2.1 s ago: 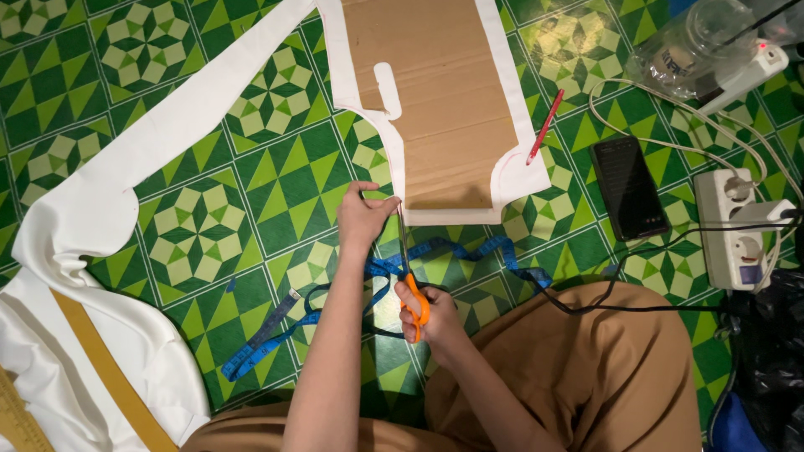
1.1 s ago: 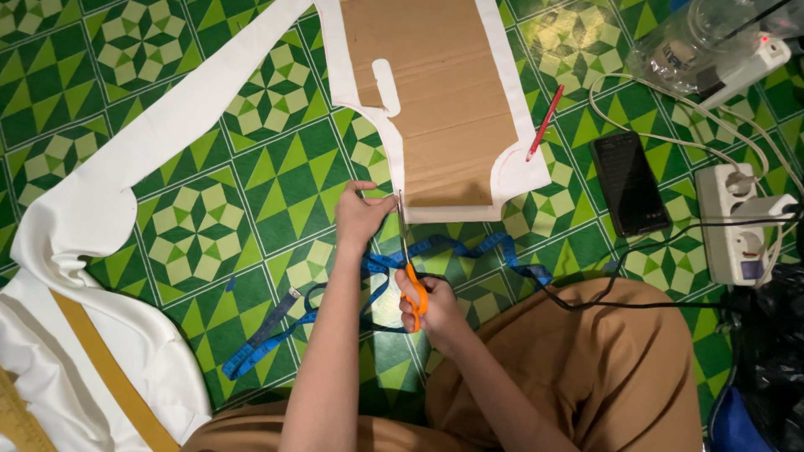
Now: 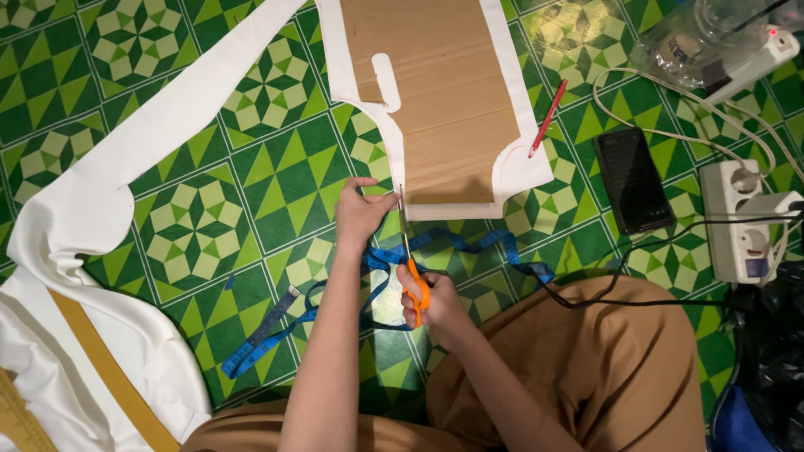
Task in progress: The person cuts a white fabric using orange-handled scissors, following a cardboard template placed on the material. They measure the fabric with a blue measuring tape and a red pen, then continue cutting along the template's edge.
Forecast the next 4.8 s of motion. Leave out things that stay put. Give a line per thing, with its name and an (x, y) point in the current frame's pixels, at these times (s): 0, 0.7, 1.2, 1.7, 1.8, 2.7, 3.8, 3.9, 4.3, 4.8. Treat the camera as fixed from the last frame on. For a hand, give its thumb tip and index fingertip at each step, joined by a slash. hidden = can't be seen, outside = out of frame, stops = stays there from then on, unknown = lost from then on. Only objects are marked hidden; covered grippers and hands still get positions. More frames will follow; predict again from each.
orange-handled scissors: (410, 261) (409, 258) (412, 256) (412, 251) (412, 251) (411, 246) (412, 237) (411, 233) (412, 233) (411, 226)
right hand: (399, 265)/(411, 291) (399, 263)/(410, 287) (399, 263)/(412, 285) (400, 257)/(412, 281) (401, 257)/(412, 284) (399, 250)/(411, 277) (399, 238)/(412, 267) (399, 234)/(411, 265) (398, 237)/(413, 263) (397, 227)/(411, 255)

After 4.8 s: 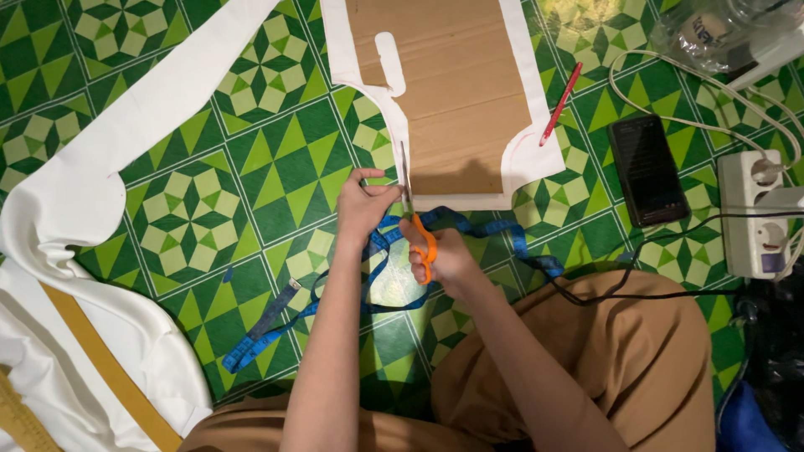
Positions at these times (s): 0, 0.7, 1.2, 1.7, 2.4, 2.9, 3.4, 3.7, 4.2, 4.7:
orange-handled scissors: (416, 221) (416, 212) (416, 205) (415, 200) (415, 191) (418, 184) (418, 176) (420, 173) (420, 165) (422, 159)
right hand: (402, 222)/(416, 251) (405, 212)/(417, 244) (407, 210)/(416, 238) (405, 203)/(417, 235) (408, 197)/(417, 229) (407, 187)/(417, 213) (408, 180)/(420, 207) (407, 183)/(429, 206) (412, 175)/(432, 201) (416, 170)/(435, 194)

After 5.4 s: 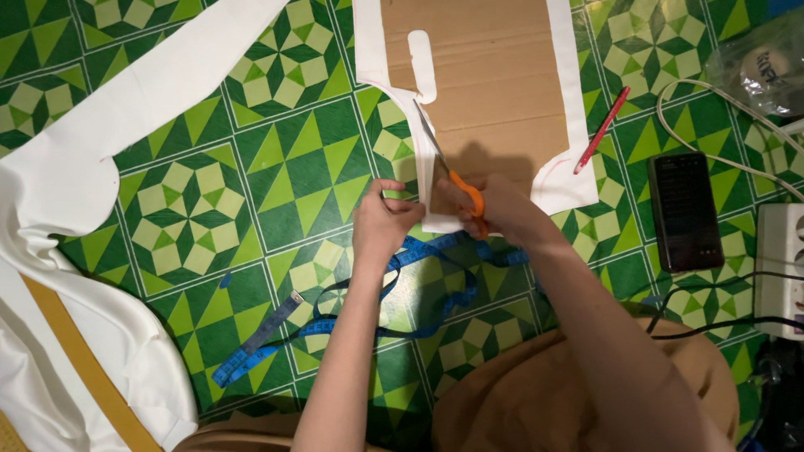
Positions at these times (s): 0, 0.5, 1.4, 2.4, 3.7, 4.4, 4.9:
orange-handled scissors: (452, 176) (455, 167) (456, 144) (464, 122) (467, 108) (469, 103) (467, 94)
white fabric piece: (564, 183) (568, 183) (572, 127) (562, 183) (564, 180) stops
right hand: (445, 185)/(464, 210) (445, 178)/(471, 197) (452, 158)/(474, 176) (470, 137)/(494, 154) (485, 126)/(486, 133) (494, 122)/(495, 121) (498, 113)/(493, 114)

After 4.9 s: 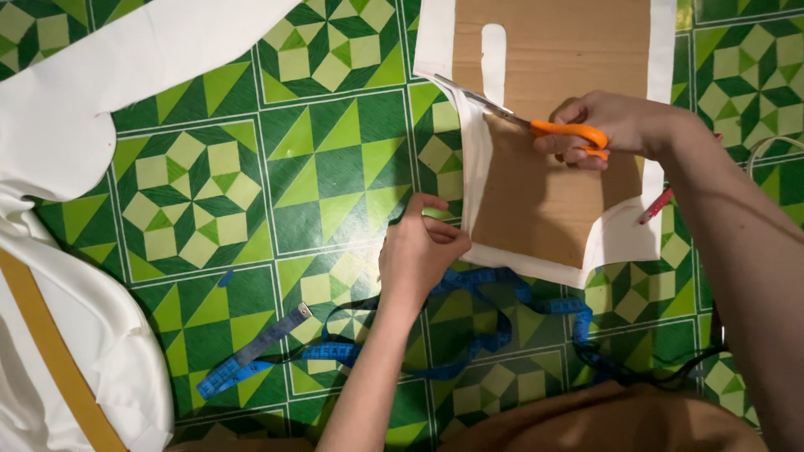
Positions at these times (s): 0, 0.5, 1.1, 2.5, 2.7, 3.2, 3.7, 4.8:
orange-handled scissors: (529, 124) (528, 120) (525, 113) (551, 207) (553, 209) (547, 204) (537, 210) (570, 188)
white fabric piece: (624, 234) (624, 235) (624, 234) (713, 219) stops
left hand: (465, 240)/(445, 210) (465, 242)/(445, 211) (466, 243)/(446, 210) (418, 168)/(411, 129) (484, 135)/(482, 80) (470, 135)/(464, 88) (437, 107)/(407, 64) (544, 187)/(533, 127)
right hand: (561, 152)/(553, 150) (556, 141)/(551, 144) (553, 135)/(541, 137) (540, 229)/(540, 233) (539, 231)/(544, 237) (529, 225)/(549, 240) (519, 230)/(550, 253) (559, 207)/(547, 208)

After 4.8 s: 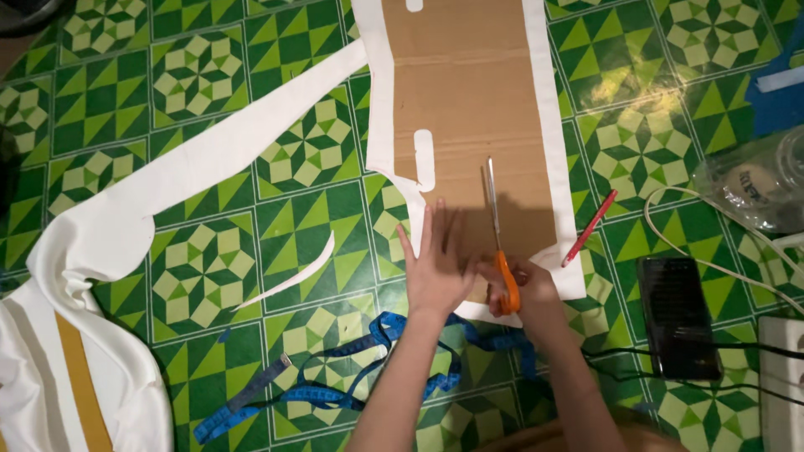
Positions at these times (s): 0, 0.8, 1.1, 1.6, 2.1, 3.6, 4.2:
orange-handled scissors: (499, 254) (483, 272) (454, 300) (460, 273) (443, 259) (430, 193) (370, 186)
brown cardboard template: (470, 119) (471, 142) (453, 173) (432, 208) (432, 200) (366, 175) (329, 233)
white fabric piece: (560, 239) (555, 207) (531, 220) (507, 222) (512, 219) (445, 135) (331, 147)
left hand: (479, 254)/(460, 207) (471, 295)/(449, 257) (429, 340)/(415, 293) (364, 371)/(367, 329) (262, 324)/(226, 297) (493, 328)/(474, 296) (519, 259)/(507, 226)
right hand: (490, 271)/(485, 272) (477, 293)/(484, 301) (446, 321)/(458, 333) (463, 307)/(475, 292) (475, 288)/(476, 268) (465, 204)/(457, 181) (409, 191)/(395, 169)

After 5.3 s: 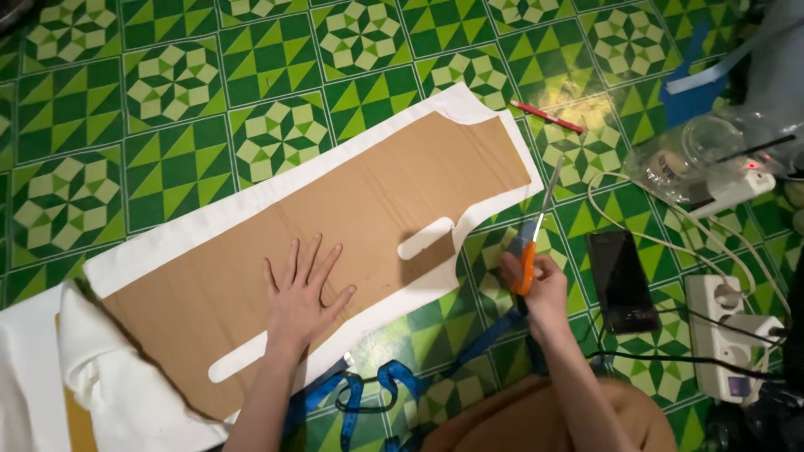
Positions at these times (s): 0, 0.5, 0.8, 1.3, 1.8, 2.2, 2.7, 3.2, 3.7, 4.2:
orange-handled scissors: (531, 244) (515, 259) (482, 281) (464, 308) (465, 315) (461, 322) (462, 321) (469, 312) (465, 315) (463, 292)
brown cardboard template: (320, 245) (301, 269) (286, 259) (287, 256) (288, 252) (294, 245) (279, 237) (273, 240) stops
white fabric piece: (377, 310) (370, 311) (362, 307) (364, 300) (396, 256) (396, 256) (396, 256) (396, 256) (392, 233) (393, 230)
left hand: (352, 290)/(337, 246) (331, 310)/(308, 268) (320, 305)/(294, 266) (322, 296)/(295, 257) (377, 270)/(367, 238) (384, 255)/(383, 224) (371, 233)/(369, 206) (412, 269)/(412, 255) stops
right hand: (511, 261)/(517, 261) (504, 269)/(497, 286) (475, 293)/(475, 305) (458, 321)/(461, 333) (465, 326)/(475, 350) (461, 332)/(469, 354) (461, 330)/(469, 354) (466, 325)/(486, 349) (462, 328)/(481, 349) (456, 305)/(476, 323)

